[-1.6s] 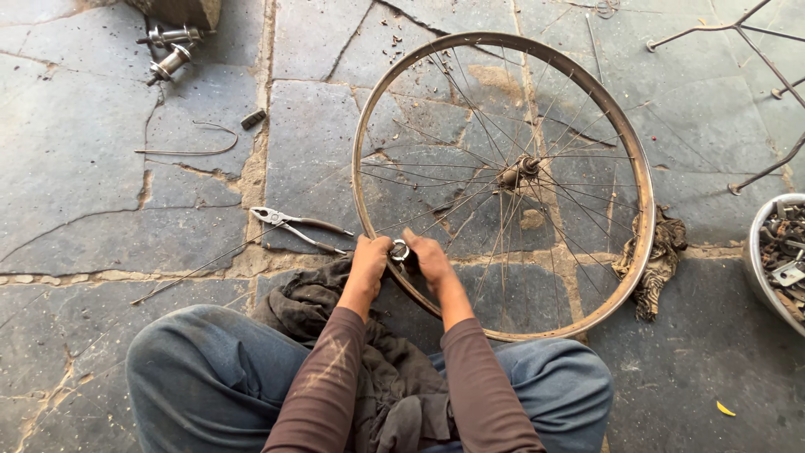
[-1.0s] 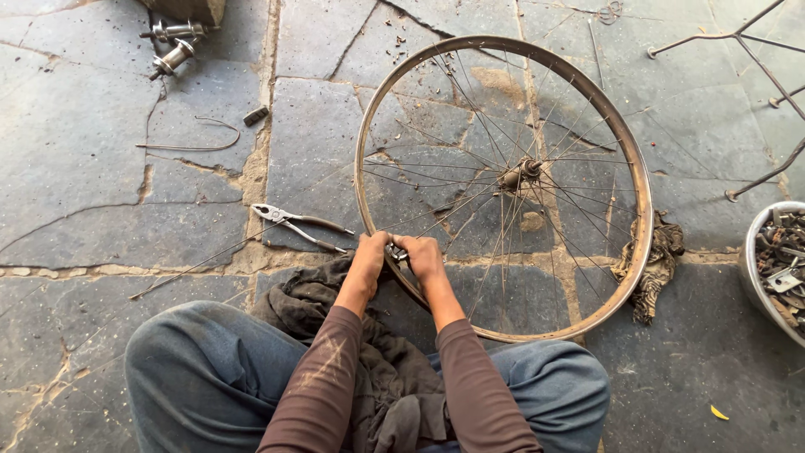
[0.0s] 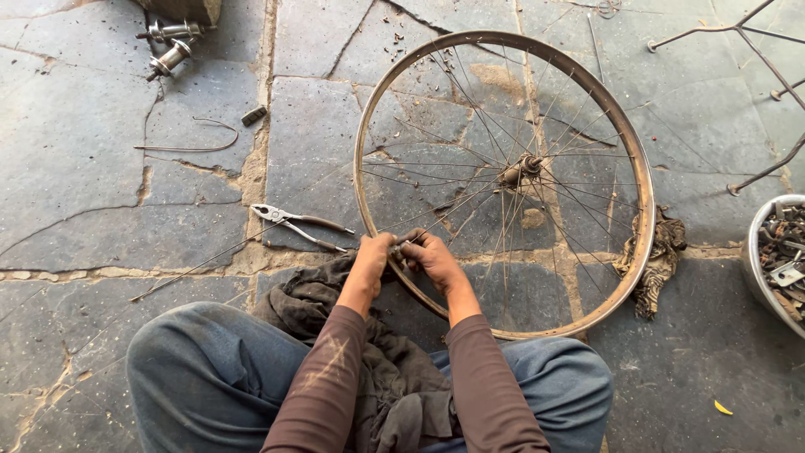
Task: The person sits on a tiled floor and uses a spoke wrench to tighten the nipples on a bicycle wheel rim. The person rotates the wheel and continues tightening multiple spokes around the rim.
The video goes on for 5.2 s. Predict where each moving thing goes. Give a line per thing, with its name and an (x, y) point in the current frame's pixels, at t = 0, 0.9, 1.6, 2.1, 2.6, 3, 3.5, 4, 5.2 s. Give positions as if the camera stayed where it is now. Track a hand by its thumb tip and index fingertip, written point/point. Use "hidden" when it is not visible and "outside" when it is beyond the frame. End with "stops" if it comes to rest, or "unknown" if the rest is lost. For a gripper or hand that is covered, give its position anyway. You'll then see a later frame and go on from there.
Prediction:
right hand: (399, 243)/(401, 244) (399, 240)/(401, 247) (405, 244)/(400, 241) (409, 226)/(403, 242) (400, 233)/(404, 249) (405, 225)/(405, 243) (398, 237)/(406, 250) (407, 248)/(398, 241) (405, 226)/(406, 248)

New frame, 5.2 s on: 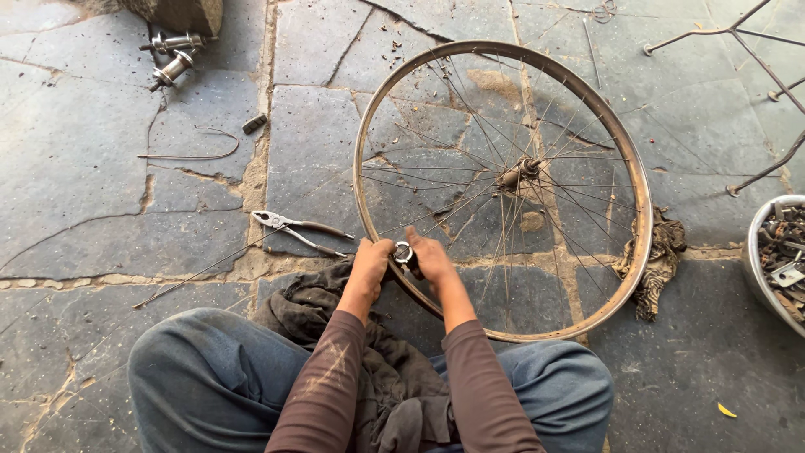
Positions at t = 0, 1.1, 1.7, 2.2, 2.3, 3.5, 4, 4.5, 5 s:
left hand: (390, 242)/(386, 243) (386, 235)/(385, 242) (389, 234)/(384, 241) (390, 241)/(382, 240) (387, 236)/(381, 242) (385, 237)/(381, 240) (389, 239)/(384, 240) (387, 229)/(382, 237) (385, 225)/(382, 235)

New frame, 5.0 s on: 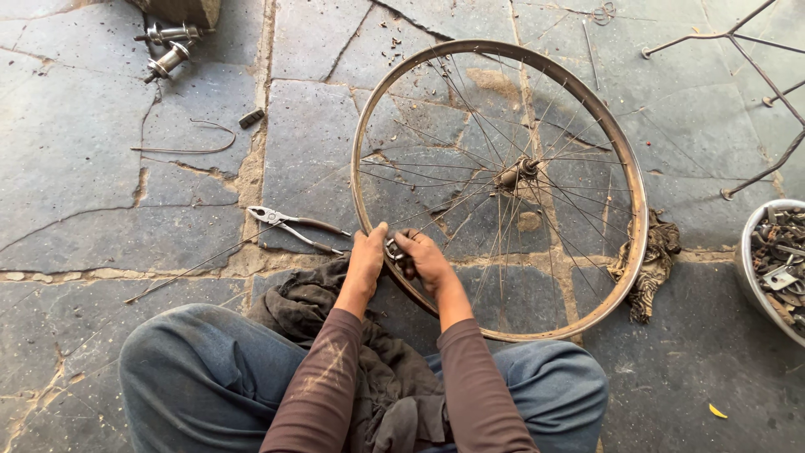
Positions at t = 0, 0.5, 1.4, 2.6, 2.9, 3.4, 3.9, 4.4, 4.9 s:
round silver spoke wrench: (394, 249) (398, 251) (411, 248) (405, 241) (404, 244) (406, 245) (404, 246) (407, 251) (419, 250)
left hand: (381, 223)/(378, 233) (369, 250)/(368, 245) (389, 249)/(382, 240) (390, 255)/(387, 243) (389, 254)/(387, 243) (388, 257)/(385, 243) (389, 257)/(384, 245) (392, 261)/(388, 250) (393, 262)/(390, 252)
right hand: (399, 238)/(395, 245) (406, 241)/(399, 243) (409, 229)/(411, 237) (407, 227)/(409, 237) (413, 233)/(408, 235) (405, 232)/(408, 242) (408, 238)/(405, 239) (413, 253)/(405, 242) (425, 240)/(416, 238)

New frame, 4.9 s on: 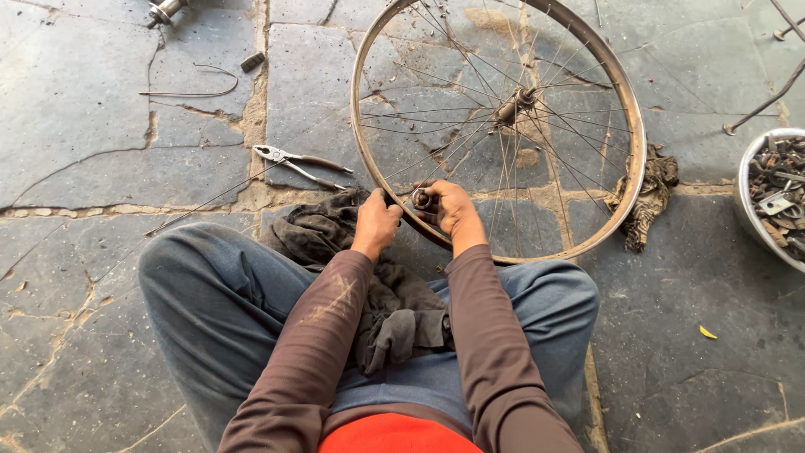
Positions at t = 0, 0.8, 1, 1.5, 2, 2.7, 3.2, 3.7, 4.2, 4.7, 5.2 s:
round silver spoke wrench: (421, 198) (425, 197) (443, 183) (478, 171) (502, 192) (423, 212) (461, 219) (453, 213) (450, 195) (442, 195) (440, 201)
left hand: (396, 206)/(393, 199) (394, 196)/(388, 193) (378, 193)/(379, 191) (362, 173)/(357, 172) (386, 178)/(376, 178) (385, 191)/(362, 174) (382, 189)/(360, 170) (383, 189)/(359, 170) (386, 185)/(358, 166) (412, 208)/(356, 182) (383, 177)/(368, 175)
right hand: (427, 187)/(418, 185) (416, 175)/(416, 180) (445, 158)/(443, 165) (486, 162)/(482, 155) (503, 184)/(499, 178) (430, 208)/(426, 176) (466, 214)/(457, 206) (459, 208)/(452, 194) (450, 199)/(437, 180) (446, 196)/(436, 187) (440, 199)/(434, 194)

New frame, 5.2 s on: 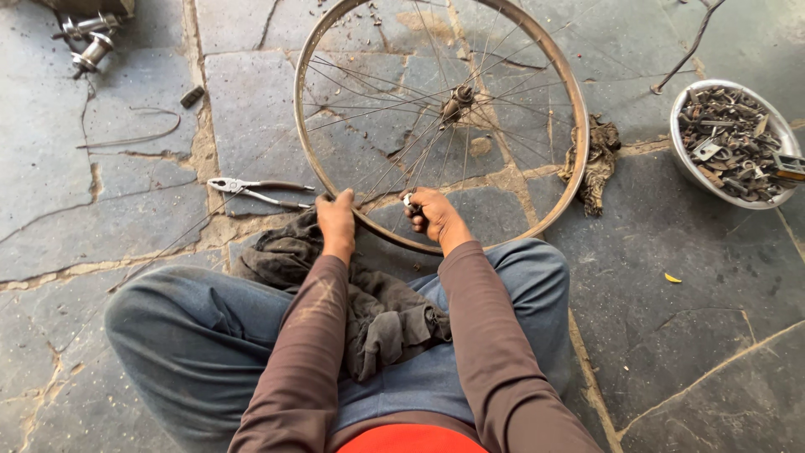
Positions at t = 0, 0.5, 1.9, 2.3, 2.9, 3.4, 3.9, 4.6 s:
round silver spoke wrench: (409, 200) (420, 204) (408, 226) (394, 222) (384, 217) (384, 208) (384, 209) (386, 217)
left hand: (349, 187)/(334, 188) (368, 191)/(361, 195) (374, 205)/(379, 211) (376, 212)/(369, 208) (361, 208)/(377, 207) (375, 206)/(377, 210) (372, 203)/(369, 203) (371, 200)/(379, 211)
right hand: (409, 199)/(402, 195) (423, 197)/(421, 195) (402, 212)/(413, 229) (390, 216)/(413, 222) (380, 202)/(400, 220) (383, 209)/(388, 215) (391, 212)/(396, 190) (386, 206)/(399, 196)

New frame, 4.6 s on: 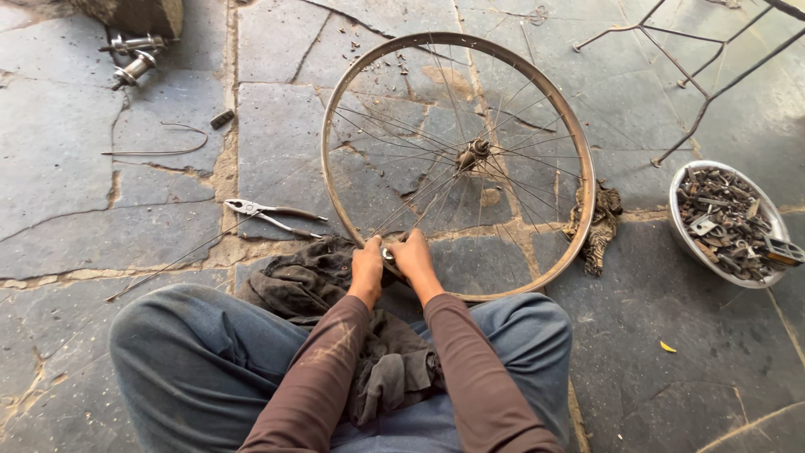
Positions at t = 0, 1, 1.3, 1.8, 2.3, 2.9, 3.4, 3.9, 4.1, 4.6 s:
rusty spoked bicycle wheel: (459, 165) (456, 165) (456, 164) (440, 165) (438, 170) (452, 171) (453, 172) (460, 174) (459, 174) (469, 168)
round silver spoke wrench: (387, 253) (407, 252) (406, 255) (386, 260) (400, 262) (415, 263) (413, 274) (403, 267) (398, 265) (398, 258)
left hand: (375, 235)/(382, 246) (377, 223)/(394, 235) (375, 228)/(393, 231) (352, 231)/(377, 248) (370, 238)/(380, 256) (394, 258)/(401, 265) (395, 255)/(403, 264) (380, 241)/(385, 251) (382, 240)/(387, 255) (363, 217)/(342, 216)
right hand: (389, 242)/(402, 233) (409, 249)/(410, 252) (417, 255)/(419, 252) (390, 257)/(395, 256) (401, 253)/(403, 255) (413, 238)/(412, 251) (408, 255)/(410, 269) (404, 261)/(400, 261) (395, 260)/(403, 260) (394, 254)/(408, 263)

